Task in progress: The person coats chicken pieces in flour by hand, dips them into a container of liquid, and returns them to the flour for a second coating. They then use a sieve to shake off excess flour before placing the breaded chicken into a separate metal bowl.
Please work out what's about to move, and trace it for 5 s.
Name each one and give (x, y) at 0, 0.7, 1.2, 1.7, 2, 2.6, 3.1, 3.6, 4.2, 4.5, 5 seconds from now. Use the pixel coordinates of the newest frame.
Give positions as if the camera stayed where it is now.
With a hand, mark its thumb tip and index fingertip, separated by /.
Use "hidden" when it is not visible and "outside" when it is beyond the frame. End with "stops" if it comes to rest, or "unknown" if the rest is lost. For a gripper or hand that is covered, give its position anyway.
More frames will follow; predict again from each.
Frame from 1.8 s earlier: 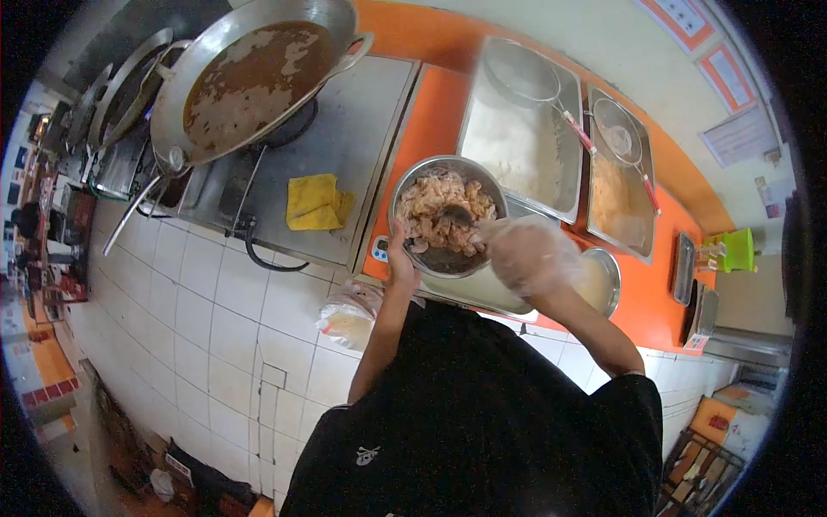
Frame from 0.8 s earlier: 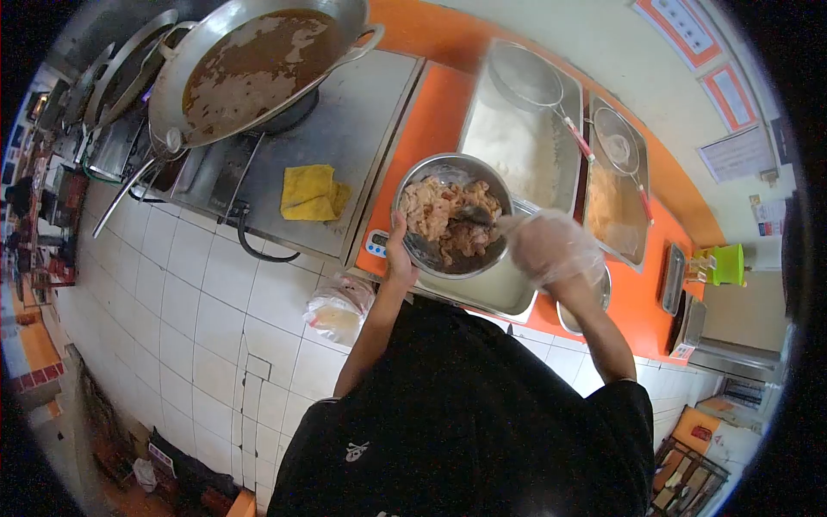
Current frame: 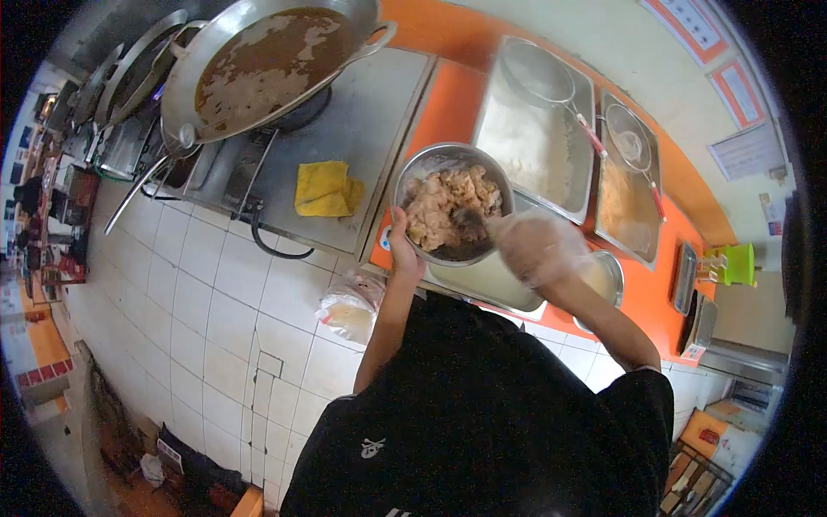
round steel mixing bowl: (454, 204) (458, 208) (443, 203) (448, 208) (445, 222) (467, 222) (464, 225) (447, 207) (450, 229) (461, 235) (468, 233)
metal spoon: (476, 221) (447, 211) (463, 228) (456, 216) (482, 185) (468, 196) (469, 196) (474, 205) (488, 243) (480, 276) (496, 227)
heap of raw chicken pieces: (451, 207) (457, 199) (441, 201) (440, 206) (443, 221) (455, 230) (461, 237) (444, 213) (447, 239) (451, 241) (460, 227)
left hand: (395, 206)/(420, 194) (397, 210)/(420, 200) (387, 213)/(408, 197) (386, 211)/(409, 200) (385, 213)/(415, 208) (408, 205)/(430, 198) (410, 210)/(427, 204) (392, 210)/(408, 199) (401, 217)/(411, 209) (412, 223)/(425, 215) (420, 221)/(435, 214)
right hand: (507, 230)/(506, 227) (473, 245)/(476, 243) (492, 244)/(495, 243) (481, 242)/(485, 243) (512, 209)/(517, 213) (500, 231)/(502, 226) (499, 208)/(496, 204) (510, 220)/(512, 219) (513, 254)/(515, 253) (494, 278)/(498, 285) (510, 245)/(511, 240)

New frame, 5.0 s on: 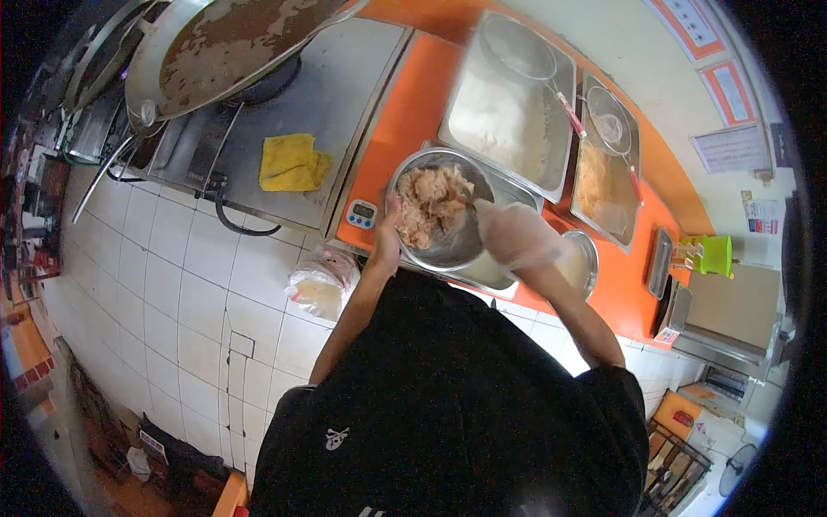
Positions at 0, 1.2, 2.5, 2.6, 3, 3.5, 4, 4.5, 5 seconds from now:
round steel mixing bowl: (439, 208) (435, 195) (421, 192) (437, 200) (401, 174) (412, 177) (418, 178) (410, 183) (419, 173)
metal spoon: (469, 203) (449, 214) (452, 153) (424, 168) (432, 219) (422, 180) (456, 201) (425, 206) (417, 156)
heap of raw chicken pieces: (432, 202) (431, 189) (415, 199) (429, 213) (412, 181) (407, 176) (423, 169) (418, 194) (405, 175)
left hand: (389, 195)/(405, 187) (379, 192)/(394, 182) (361, 184)/(382, 178) (373, 182)/(396, 179) (342, 169)/(369, 162) (354, 178)/(372, 165) (357, 186)/(374, 172) (355, 183)/(369, 173) (363, 177)/(377, 168)
right hand: (484, 222)/(485, 216) (476, 234)/(480, 231) (476, 182)/(480, 184) (454, 176)/(457, 176) (462, 231)/(468, 230) (446, 191)/(450, 189) (490, 209)/(495, 213) (457, 219)/(459, 216) (443, 170)/(451, 171)

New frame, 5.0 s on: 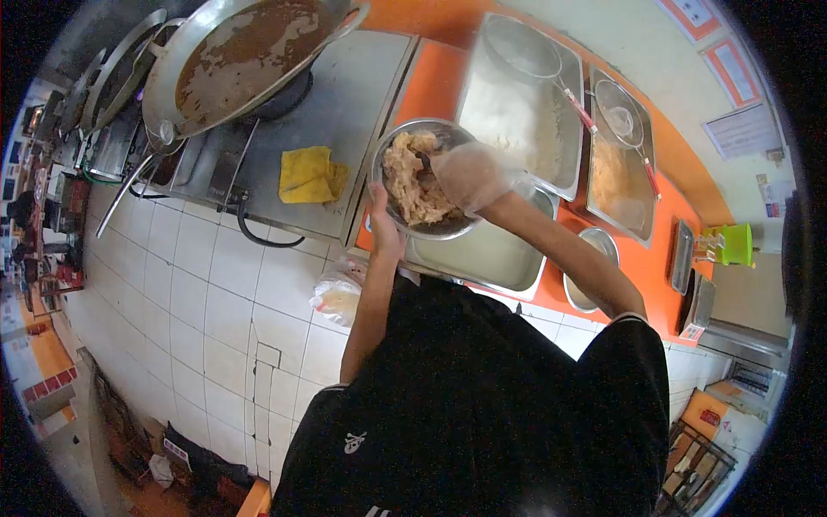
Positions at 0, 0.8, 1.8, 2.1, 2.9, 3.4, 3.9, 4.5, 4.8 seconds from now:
round steel mixing bowl: (430, 178) (424, 176) (436, 176) (416, 174) (414, 170) (421, 169) (469, 146) (515, 110) (535, 83)
metal spoon: (426, 162) (426, 167) (419, 155) (459, 165) (428, 188) (450, 193) (497, 178) (516, 144) (533, 119)
heap of raw chicken pieces: (416, 181) (411, 165) (419, 174) (421, 177) (420, 167) (419, 172) (447, 152) (486, 115) (502, 93)
left hand: (376, 184)/(390, 175) (371, 181)/(385, 169) (374, 184)/(394, 172) (362, 182)/(372, 173) (359, 177)/(368, 171) (370, 163)/(377, 153) (433, 111)/(433, 112) (496, 77)/(492, 76) (530, 56)/(518, 49)
right hand: (453, 173)/(461, 174) (450, 184)/(457, 186) (442, 178)/(451, 179) (479, 180)/(485, 181) (452, 196)/(459, 194) (481, 189)/(490, 192) (505, 199)/(500, 204) (524, 150)/(524, 150) (551, 132)/(549, 130)

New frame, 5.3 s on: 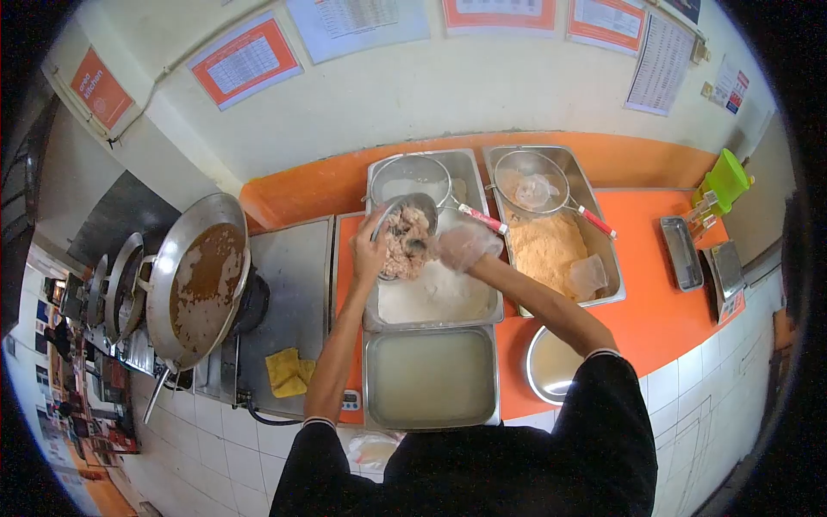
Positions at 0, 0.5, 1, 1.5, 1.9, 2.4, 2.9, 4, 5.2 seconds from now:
round steel mixing bowl: (406, 233) (416, 230) (411, 229) (411, 225) (395, 212) (378, 235) (373, 258) (333, 325) (333, 325)
metal spoon: (424, 246) (435, 250) (434, 223) (441, 216) (440, 204) (439, 205) (418, 240) (352, 308) (352, 308)
heap of raw chicken pieces: (404, 244) (416, 269) (414, 268) (422, 275) (429, 281) stops
left hand: (386, 222)/(384, 206) (395, 234)/(397, 217) (388, 233)/(390, 215) (387, 227)/(387, 210) (370, 217)/(367, 198) (353, 239)/(344, 224) (334, 284)/(331, 279) (312, 352)/(303, 352) (347, 493)/(345, 491)
right hand: (444, 250)/(446, 249) (454, 247)/(458, 248) (444, 236)/(451, 239) (444, 240)/(449, 241) (442, 228)/(447, 228) (455, 256)/(443, 241) (407, 264)/(398, 261) (440, 351)/(428, 336) (425, 249)/(425, 252)

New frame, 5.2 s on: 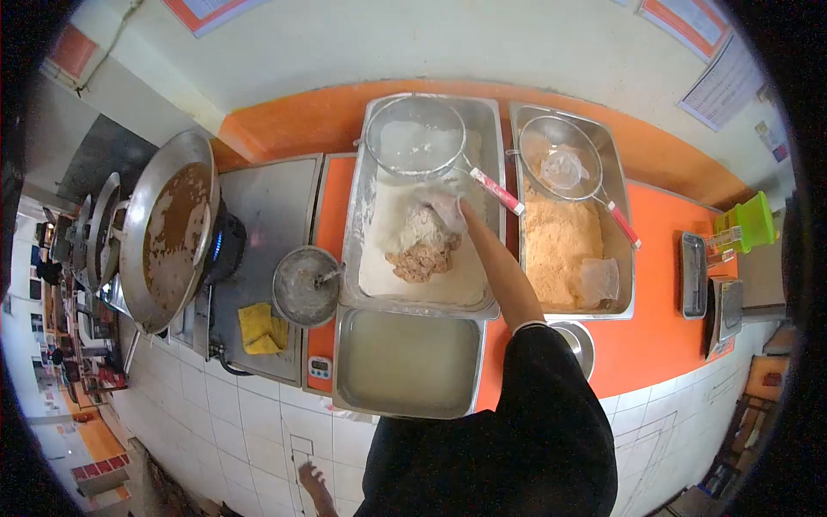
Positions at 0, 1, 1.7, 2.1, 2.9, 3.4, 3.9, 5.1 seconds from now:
heap of raw chicken pieces: (424, 251) (411, 257) (414, 250) (412, 255) (406, 261) (407, 255) (406, 246) (366, 276)
left hand: (312, 464)/(311, 461) (387, 475)/(384, 475) (374, 471)/(377, 474) (378, 473)/(380, 475) (379, 456)/(383, 457) (378, 461)/(380, 462) (336, 311)/(332, 308) (325, 257)/(340, 272)
right hand: (423, 209)/(422, 212) (429, 260)/(421, 249) (435, 200)/(436, 188) (413, 219)/(410, 212) (426, 267)/(407, 244) (433, 297)/(425, 269) (393, 270)/(384, 248) (392, 258)/(384, 246)

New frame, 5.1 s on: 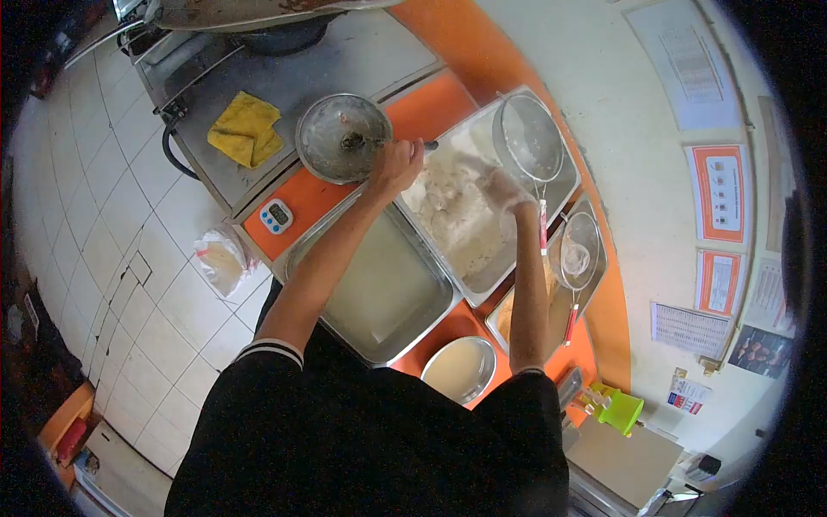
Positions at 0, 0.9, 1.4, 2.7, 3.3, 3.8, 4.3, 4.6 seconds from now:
right hand: (462, 196)/(455, 179) (458, 198)/(457, 182) (459, 168)/(461, 157) (477, 190)/(473, 175) (420, 200)/(427, 182) (466, 196)/(463, 175) (437, 226)/(441, 209) (447, 180)/(457, 165)

